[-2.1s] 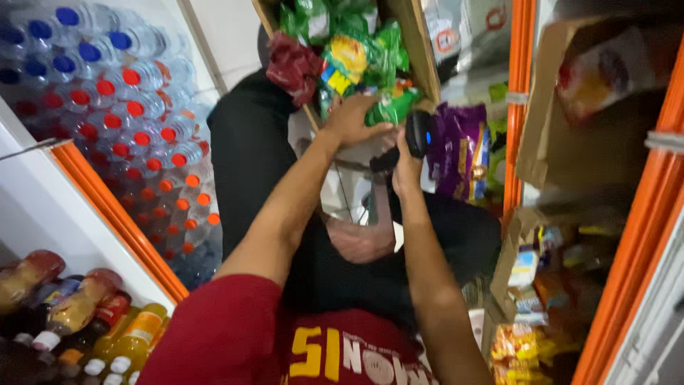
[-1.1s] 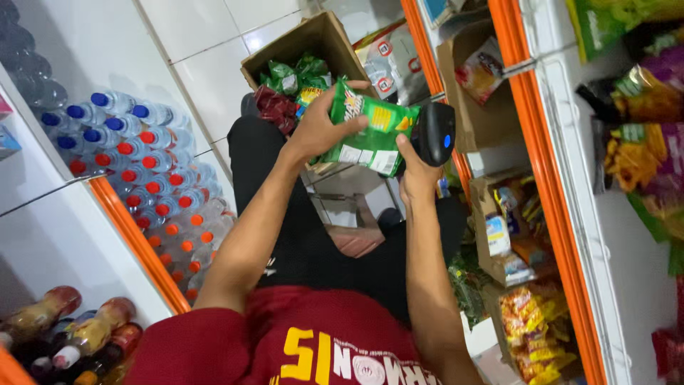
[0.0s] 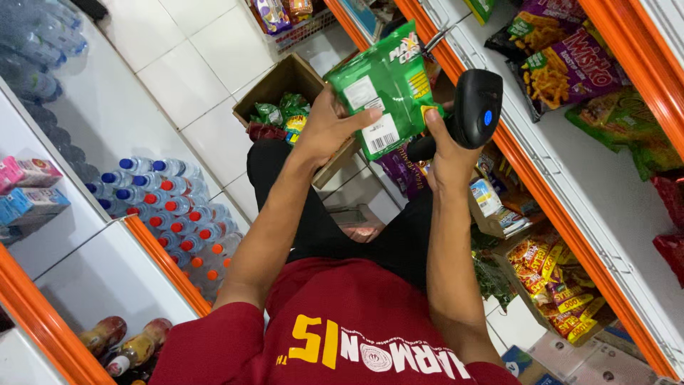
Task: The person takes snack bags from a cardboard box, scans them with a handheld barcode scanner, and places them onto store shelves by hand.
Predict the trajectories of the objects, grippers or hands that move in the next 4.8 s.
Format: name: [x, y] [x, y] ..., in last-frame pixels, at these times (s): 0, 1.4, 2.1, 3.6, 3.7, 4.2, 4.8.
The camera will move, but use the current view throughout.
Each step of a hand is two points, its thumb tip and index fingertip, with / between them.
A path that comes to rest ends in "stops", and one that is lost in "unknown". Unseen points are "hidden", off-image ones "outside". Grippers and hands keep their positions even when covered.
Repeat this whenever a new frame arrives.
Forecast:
black handheld barcode scanner: [470, 112] [421, 161] [554, 203] outside outside outside outside
green Maxi Corn snack bag: [385, 92] [408, 69] [540, 166] outside outside stops
left hand: [380, 114]/[370, 78] [392, 142]/[395, 80] [479, 188]/[495, 156] outside outside outside outside
right hand: [428, 117]/[457, 98] [399, 179]/[414, 158] [505, 194]/[535, 183] outside outside outside outside

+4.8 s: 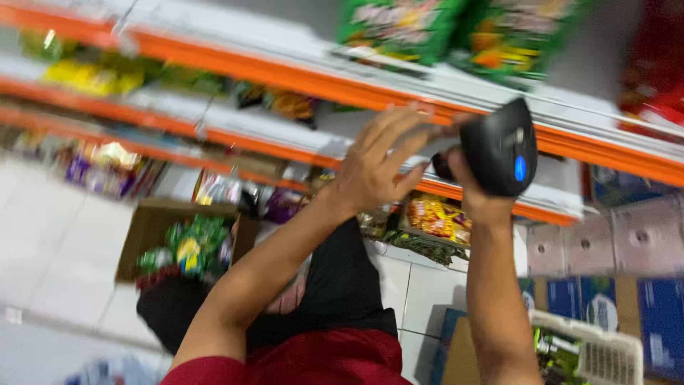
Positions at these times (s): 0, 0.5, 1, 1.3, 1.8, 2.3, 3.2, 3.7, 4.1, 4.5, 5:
black handheld barcode scanner: [496, 150] [260, 230] [243, 252] [245, 249] [250, 242] [243, 217] [245, 202] [254, 192] [253, 193] [249, 197] [243, 192]
green and yellow Miko snack bag: [189, 255] [189, 255] [189, 255] [186, 255] [179, 243] [185, 231] [183, 246] stops
left hand: [423, 164]/[428, 130] [229, 252]/[223, 246] [214, 260]/[202, 254] [210, 260]/[190, 250] [198, 252]/[180, 251] [201, 243]/[180, 241] [190, 255]/[161, 234] [194, 243]/[172, 235] [191, 245]/[175, 233] [176, 234]/[178, 232] [169, 233]/[171, 229]
right hand: [448, 155]/[464, 130] [254, 248]/[257, 238] [238, 264]/[246, 259] [240, 262]/[248, 254] [244, 254]/[252, 247] [233, 230]/[234, 218] [221, 233]/[225, 204] [226, 222]/[237, 186] [227, 218]/[238, 188] [226, 219]/[237, 189] [220, 221]/[227, 189]

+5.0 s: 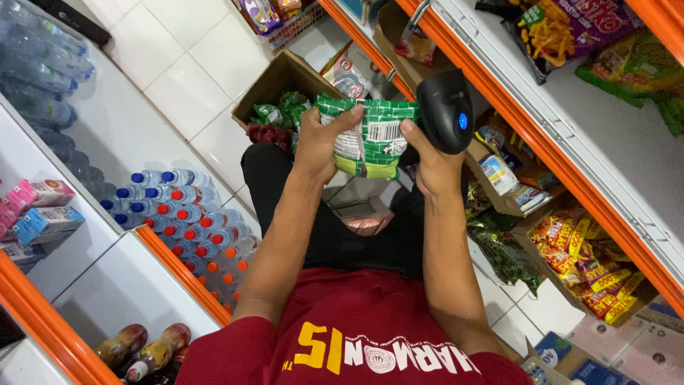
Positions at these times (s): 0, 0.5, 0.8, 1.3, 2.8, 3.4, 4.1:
black handheld barcode scanner: [445, 112] [456, 110] [448, 114] [457, 116] [397, 151] [446, 140] [610, 202]
green and yellow Miko snack bag: [367, 136] [380, 140] [372, 141] [374, 144] [350, 102] [398, 146] [544, 150]
left hand: [357, 112]/[357, 108] [377, 136]/[363, 91] [374, 143]/[374, 125] [371, 142]/[368, 120] [361, 123]/[343, 98] [394, 185]/[395, 185] [519, 180]/[511, 90]
right hand: [404, 129]/[426, 99] [416, 120]/[438, 92] [409, 126]/[432, 99] [418, 132]/[441, 101] [372, 166]/[384, 149] [453, 138]/[430, 135] [550, 197]/[594, 173]

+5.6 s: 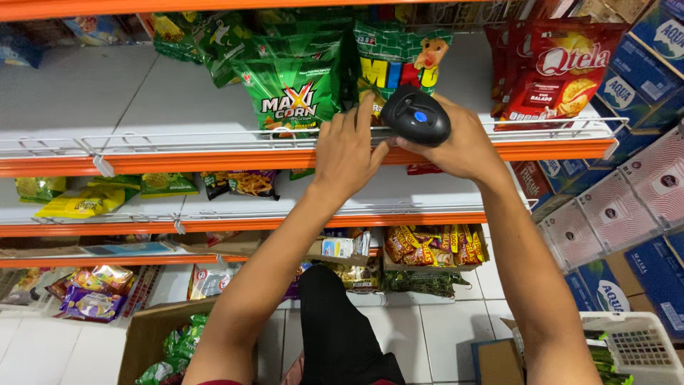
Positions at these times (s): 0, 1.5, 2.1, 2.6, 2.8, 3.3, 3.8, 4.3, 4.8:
black handheld barcode scanner: [416, 117] [344, 231] [212, 332] [236, 333] [241, 330] [241, 330] [242, 336] [252, 323] [247, 323]
green and yellow Miko snack bag: [401, 68] [400, 95] hidden hidden hidden hidden hidden hidden hidden
light green and white snack bag: hidden hidden [222, 330] [222, 330] [222, 330] [222, 330] [223, 332] [221, 335] [192, 347]
left hand: [390, 145]/[369, 93] [294, 235]/[293, 220] [181, 370]/[169, 363] [213, 361]/[202, 361] [231, 352]/[222, 351] [237, 340]/[227, 340] [231, 340]/[215, 352] [224, 337]/[193, 355] [189, 367]/[171, 365]
right hand: [397, 143]/[403, 108] [337, 242]/[343, 199] [209, 355]/[214, 346] [232, 348]/[239, 337] [237, 345]/[245, 337] [234, 344]/[241, 337] [235, 350]/[240, 343] [241, 329]/[245, 329] [238, 316]/[239, 326]

